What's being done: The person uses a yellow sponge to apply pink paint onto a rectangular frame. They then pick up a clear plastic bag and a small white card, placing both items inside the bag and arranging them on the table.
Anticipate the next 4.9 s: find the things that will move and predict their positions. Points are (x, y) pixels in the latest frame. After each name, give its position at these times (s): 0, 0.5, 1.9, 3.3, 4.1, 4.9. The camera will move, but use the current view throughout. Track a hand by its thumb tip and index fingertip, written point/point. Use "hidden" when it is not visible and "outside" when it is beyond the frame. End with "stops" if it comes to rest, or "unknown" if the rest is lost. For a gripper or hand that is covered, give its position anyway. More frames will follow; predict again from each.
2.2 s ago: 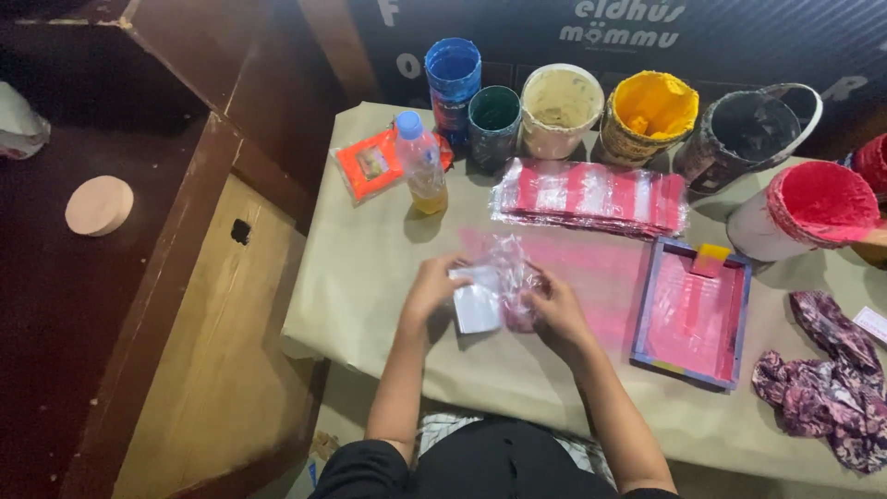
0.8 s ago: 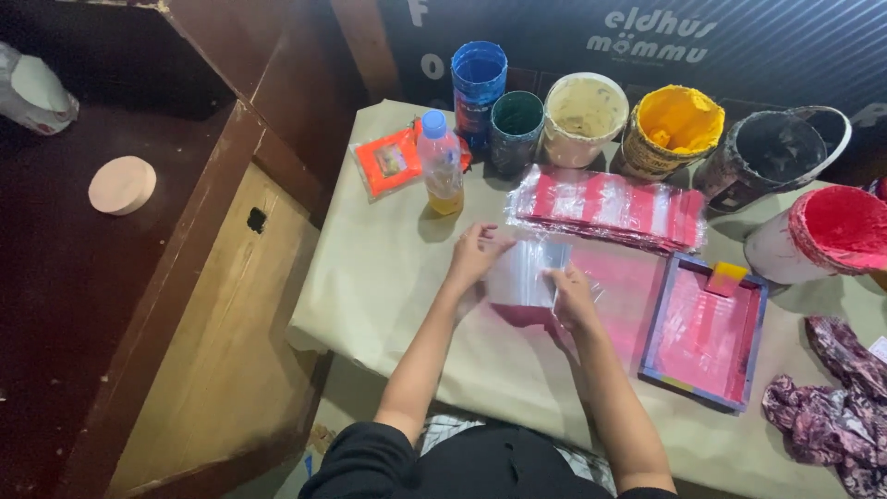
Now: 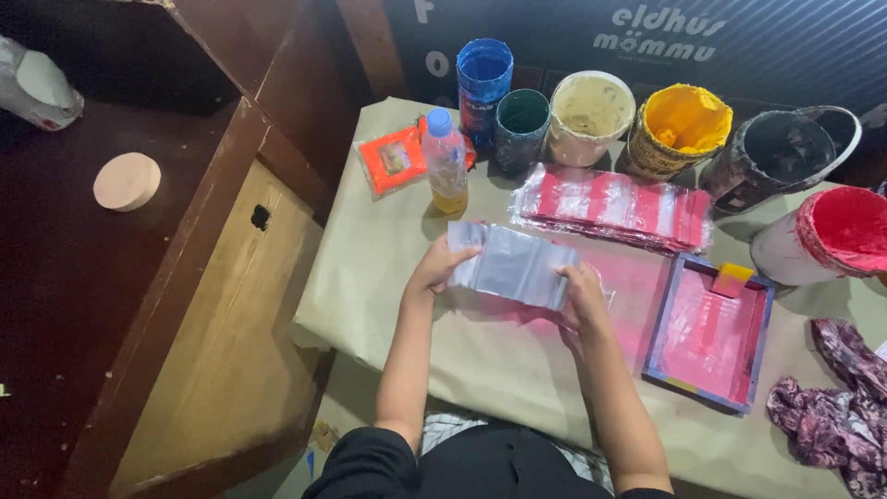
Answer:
stack of silvery plastic bags: (510, 265) (500, 271) (415, 258) stops
clear plastic bag: (585, 297) (585, 297) (563, 282) (550, 296) (574, 278) (573, 277)
left hand: (496, 246)/(488, 227) (478, 250)/(473, 237) (406, 250)/(382, 224) (534, 265)/(533, 244) (494, 249)/(494, 251) (487, 236)/(488, 244)
right hand: (563, 264)/(565, 256) (513, 284)/(525, 269) (526, 259)/(539, 229) (560, 289)/(567, 288) (656, 280)/(661, 282) (666, 270)/(665, 279)

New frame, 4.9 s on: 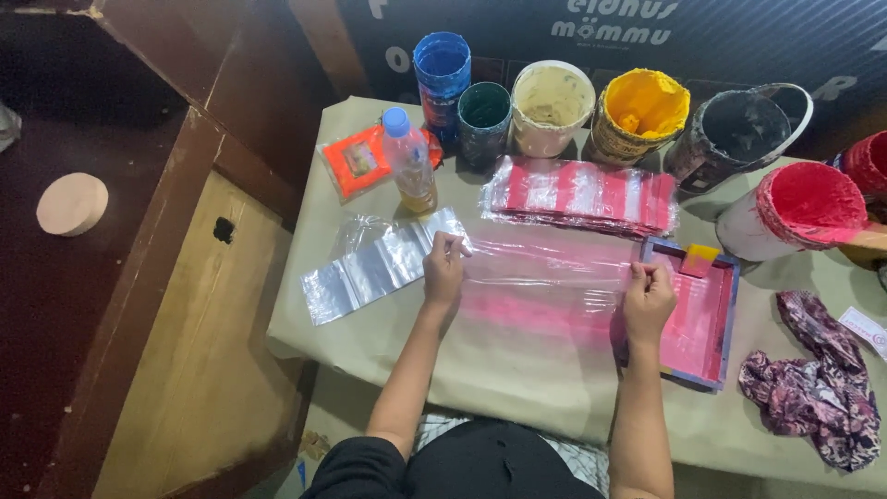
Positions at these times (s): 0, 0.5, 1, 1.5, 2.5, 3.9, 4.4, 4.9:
left hand: (458, 239)/(460, 246) (535, 279)/(532, 261) (547, 286)/(548, 280) (546, 277)/(543, 274) (522, 306)/(524, 283) (492, 276)/(488, 256) (488, 253)/(474, 250) (492, 265)/(479, 254)
right hand: (636, 260)/(635, 269) (615, 277)/(628, 260) (559, 292)/(562, 281) (561, 295)/(565, 276) (573, 324)/(581, 303) (612, 282)/(605, 290) (614, 289)/(626, 295) (631, 300)/(645, 300)

